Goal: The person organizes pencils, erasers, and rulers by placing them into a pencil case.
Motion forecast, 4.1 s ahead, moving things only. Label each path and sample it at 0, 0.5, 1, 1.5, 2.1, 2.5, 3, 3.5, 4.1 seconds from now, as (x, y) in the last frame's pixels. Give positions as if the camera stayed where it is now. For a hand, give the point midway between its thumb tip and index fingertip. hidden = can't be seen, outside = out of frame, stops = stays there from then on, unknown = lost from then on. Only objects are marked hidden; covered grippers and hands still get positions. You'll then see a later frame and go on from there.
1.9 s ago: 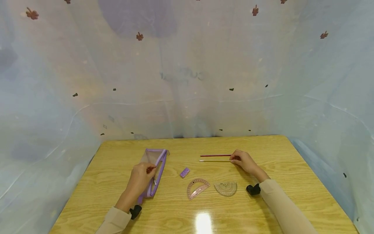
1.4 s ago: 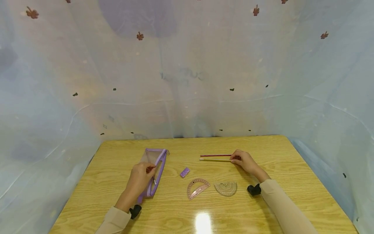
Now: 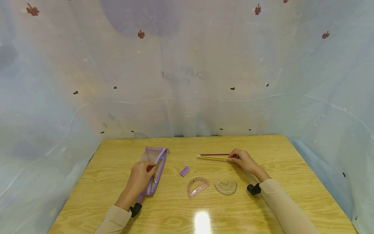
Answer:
yellow pencil: (214, 158) (210, 157) (206, 157) (202, 157) (196, 157) (191, 157) (184, 158) (179, 159) (176, 159)
right hand: (227, 159) (223, 159) (218, 159) (214, 158) (208, 158) (203, 157) (195, 158) (188, 159) (182, 160)

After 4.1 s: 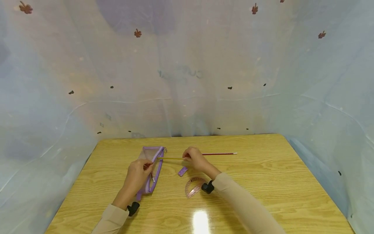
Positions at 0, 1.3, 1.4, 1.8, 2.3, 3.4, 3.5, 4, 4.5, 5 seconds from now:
yellow pencil: (174, 159) (168, 159) (168, 159) (166, 160) (166, 161) (161, 161) (161, 161) (158, 163) (156, 164) (155, 165)
right hand: (180, 160) (170, 162) (170, 162) (167, 162) (166, 163) (160, 164) (160, 164) (157, 166) (155, 168) (153, 169)

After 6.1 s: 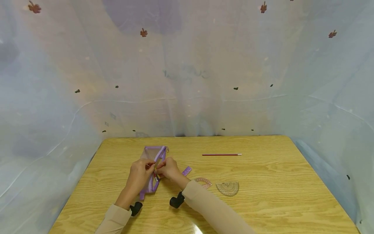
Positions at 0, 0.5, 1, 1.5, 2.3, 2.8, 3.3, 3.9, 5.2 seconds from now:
right hand: (153, 172) (152, 172) (153, 172) (156, 175) (156, 181) (156, 181) (157, 181) (153, 181) (154, 181)

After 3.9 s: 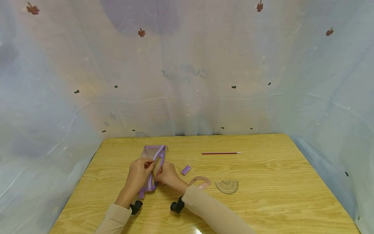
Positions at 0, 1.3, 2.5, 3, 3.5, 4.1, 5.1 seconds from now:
right hand: (153, 180) (153, 180) (158, 172) (166, 165) (177, 159) (191, 154) (211, 150)

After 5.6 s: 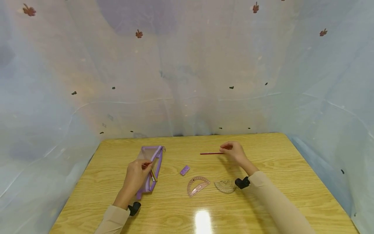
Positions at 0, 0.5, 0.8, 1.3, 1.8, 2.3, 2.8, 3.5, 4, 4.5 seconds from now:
right hand: (219, 149) (226, 149) (228, 149) (230, 151) (231, 153) (230, 153) (230, 154) (230, 153) (229, 153) (225, 153)

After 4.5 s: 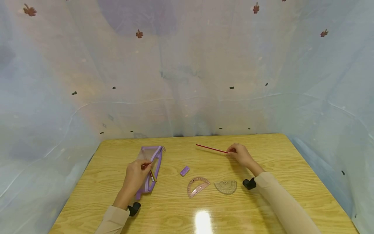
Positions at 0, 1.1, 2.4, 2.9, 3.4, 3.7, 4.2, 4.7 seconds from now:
red pencil: (214, 150) (197, 153) (184, 159) (181, 159) (177, 159) (175, 159) (173, 160) (170, 161)
right hand: (225, 153) (210, 155) (196, 160) (193, 161) (189, 162) (187, 162) (184, 163) (179, 165)

